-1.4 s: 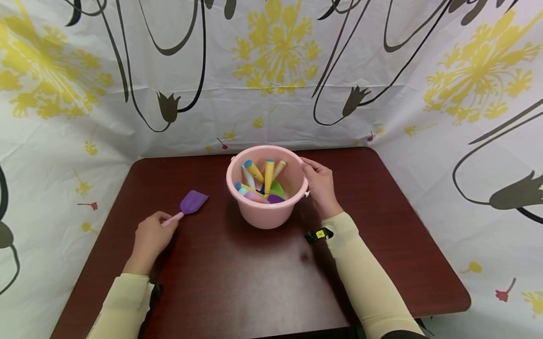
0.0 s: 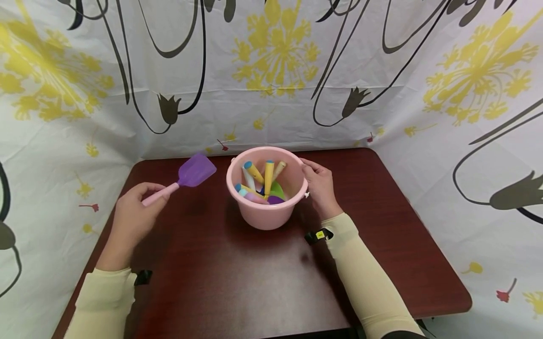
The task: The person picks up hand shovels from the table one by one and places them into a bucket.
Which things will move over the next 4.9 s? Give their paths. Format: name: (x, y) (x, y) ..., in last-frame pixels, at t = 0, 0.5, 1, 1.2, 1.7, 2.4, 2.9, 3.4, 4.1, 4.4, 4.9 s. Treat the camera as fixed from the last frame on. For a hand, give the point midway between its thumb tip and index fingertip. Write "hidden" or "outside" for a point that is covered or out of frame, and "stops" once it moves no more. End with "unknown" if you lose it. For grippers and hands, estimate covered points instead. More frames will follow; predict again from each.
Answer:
purple toy shovel with pink handle: (183, 179) (200, 166) (219, 166) (229, 167) (249, 172) (264, 181) (273, 179) (275, 183) (277, 187) stops
left hand: (170, 192) (187, 176) (205, 175) (214, 176) (237, 176) (256, 180) (268, 179) (272, 181) (286, 176) (278, 185) (276, 187)

